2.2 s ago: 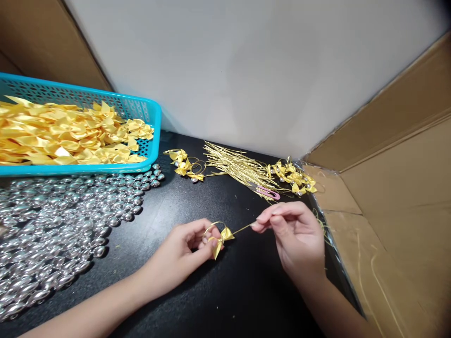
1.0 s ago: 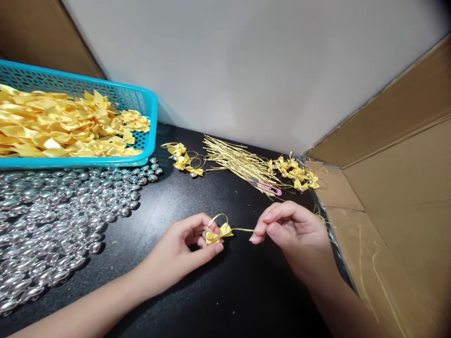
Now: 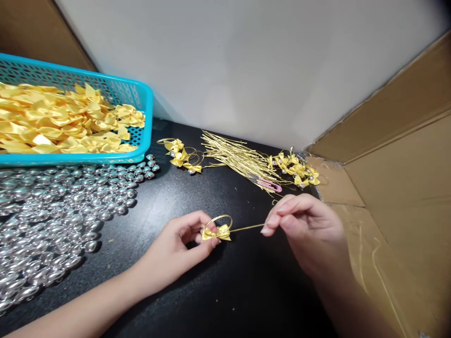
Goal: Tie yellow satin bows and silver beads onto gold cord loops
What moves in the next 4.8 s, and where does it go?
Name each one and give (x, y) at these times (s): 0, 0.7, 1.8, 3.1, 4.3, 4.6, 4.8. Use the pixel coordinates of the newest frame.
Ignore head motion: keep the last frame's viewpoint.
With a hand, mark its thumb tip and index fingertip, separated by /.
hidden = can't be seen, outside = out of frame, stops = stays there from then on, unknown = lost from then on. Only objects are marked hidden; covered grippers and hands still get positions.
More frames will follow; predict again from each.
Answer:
left hand: (219, 242)/(214, 242) (213, 230)/(212, 239) (217, 240)/(214, 242) (218, 230)/(216, 233) (217, 231)/(220, 232) (214, 224)/(217, 225) (215, 223)/(218, 222)
right hand: (280, 217)/(283, 215) (270, 226)/(272, 223) (271, 250)/(273, 243) (245, 272)/(240, 272) (214, 241)/(229, 237) (220, 235)/(229, 232) (220, 239)/(231, 234)

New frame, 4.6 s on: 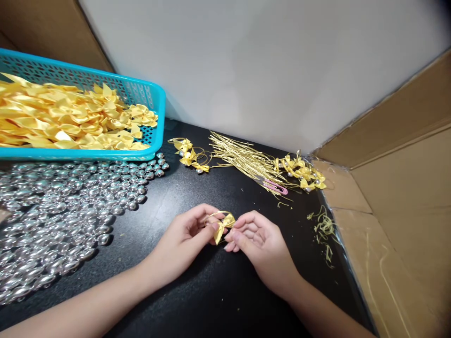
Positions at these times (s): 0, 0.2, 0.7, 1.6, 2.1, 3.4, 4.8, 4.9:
left hand: (222, 223)/(224, 224) (222, 222)/(225, 221) (221, 224)/(221, 220) (221, 229)/(215, 233) (223, 229)/(231, 230) (221, 227)/(231, 235) (228, 235)/(227, 238) (229, 233)/(228, 236)
right hand: (228, 234)/(236, 231) (228, 237)/(238, 233) (237, 243)/(247, 235) (285, 240)/(304, 236) (269, 239)/(269, 218) (273, 252)/(275, 255) (222, 243)/(244, 240) (222, 242)/(243, 241)

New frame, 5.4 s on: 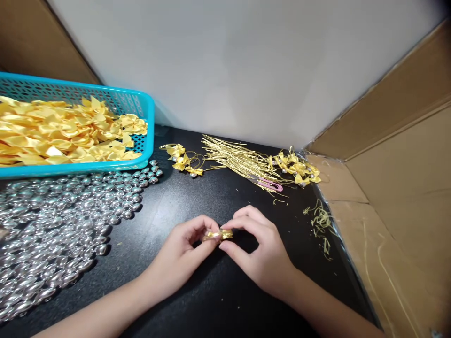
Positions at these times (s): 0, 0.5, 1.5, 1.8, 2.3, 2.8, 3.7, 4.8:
yellow satin bow with gold cord loop and silver bead: (219, 235) (219, 236) (221, 236) (221, 234) (207, 217) (193, 197) (224, 235) (219, 231)
left hand: (221, 235)/(218, 243) (221, 238)/(222, 240) (221, 230)/(218, 240) (220, 229)/(216, 237) (206, 220)/(203, 218) (194, 198)/(195, 196) (223, 248)/(237, 237) (219, 242)/(220, 231)
right hand: (225, 242)/(223, 235) (223, 237)/(221, 239) (225, 239)/(222, 240) (247, 226)/(240, 223) (211, 275)/(218, 283) (243, 225)/(244, 222) (253, 209)/(242, 209) (222, 246)/(225, 260)

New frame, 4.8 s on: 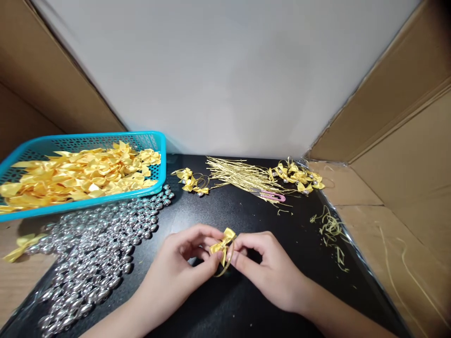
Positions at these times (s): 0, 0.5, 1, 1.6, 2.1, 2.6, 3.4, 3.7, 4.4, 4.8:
yellow satin bow with gold cord loop and silver bead: (224, 244) (222, 239) (223, 239) (228, 245) (210, 226) (223, 241) (222, 243) (222, 239) (225, 251) (230, 259)
left hand: (225, 254)/(225, 244) (224, 245)/(224, 240) (224, 245)/(225, 242) (228, 248)/(229, 252) (209, 226)/(208, 230) (224, 241)/(223, 248) (223, 241)/(221, 249) (220, 239)/(221, 244) (222, 253)/(224, 263) (225, 264)/(229, 275)
right hand: (228, 258)/(232, 271) (226, 265)/(229, 280) (230, 252)/(224, 261) (225, 253)/(230, 271) (237, 253)/(235, 263) (229, 255)/(231, 259) (228, 260)/(231, 268) (230, 262)/(238, 270) (229, 254)/(232, 263) (233, 245)/(234, 256)

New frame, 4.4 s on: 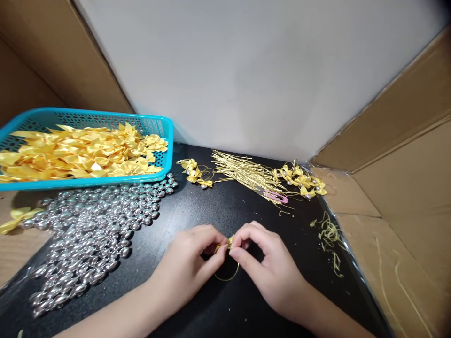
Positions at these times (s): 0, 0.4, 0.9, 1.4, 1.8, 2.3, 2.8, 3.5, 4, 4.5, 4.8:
yellow satin bow with gold cord loop and silver bead: (228, 245) (232, 253) (229, 242) (223, 234) (223, 230) (223, 230) (228, 249) (233, 254) (233, 255) (231, 251) (230, 250)
left hand: (224, 247)/(225, 257) (227, 258)/(229, 269) (226, 247)/(226, 256) (219, 238)/(220, 246) (222, 230)/(220, 236) (222, 231)/(220, 233) (237, 249)/(232, 255) (236, 251)/(235, 259) (236, 251)/(233, 257) (234, 243)/(236, 253) (237, 252)/(233, 250)
right hand: (232, 248)/(235, 257) (236, 240)/(236, 251) (230, 253)/(235, 262) (233, 244)/(234, 251) (231, 252)/(232, 258) (238, 243)/(239, 248) (227, 247)/(226, 244) (228, 240)/(234, 247) (228, 241)/(228, 241) (231, 239)/(231, 248) (228, 245)/(229, 249)

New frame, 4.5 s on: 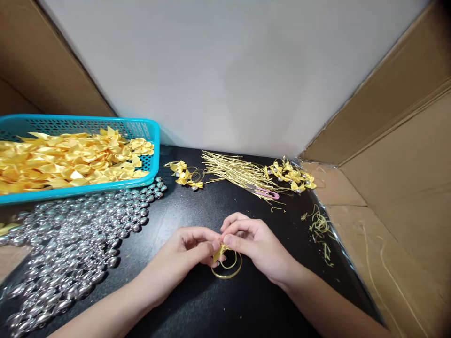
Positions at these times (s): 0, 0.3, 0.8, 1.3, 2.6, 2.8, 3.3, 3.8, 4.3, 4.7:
yellow satin bow with gold cord loop and silver bead: (221, 252) (221, 250) (223, 246) (221, 243) (225, 239) (226, 237) (224, 241) (220, 226) (222, 226) (226, 232)
left hand: (225, 243)/(227, 252) (228, 252)/(225, 250) (228, 247)/(220, 246) (226, 242)/(214, 247) (218, 243)/(217, 253) (218, 242)/(218, 251) (221, 244)/(218, 248) (219, 224)/(214, 227) (216, 234)/(220, 231) (220, 241)/(225, 241)
right hand: (219, 239)/(221, 248) (218, 245)/(219, 250) (225, 231)/(224, 236) (223, 230)/(224, 232) (243, 210)/(244, 212) (241, 211)/(241, 214) (253, 207)/(255, 206) (246, 218)/(248, 216) (237, 237)/(240, 237) (229, 234)/(228, 235)

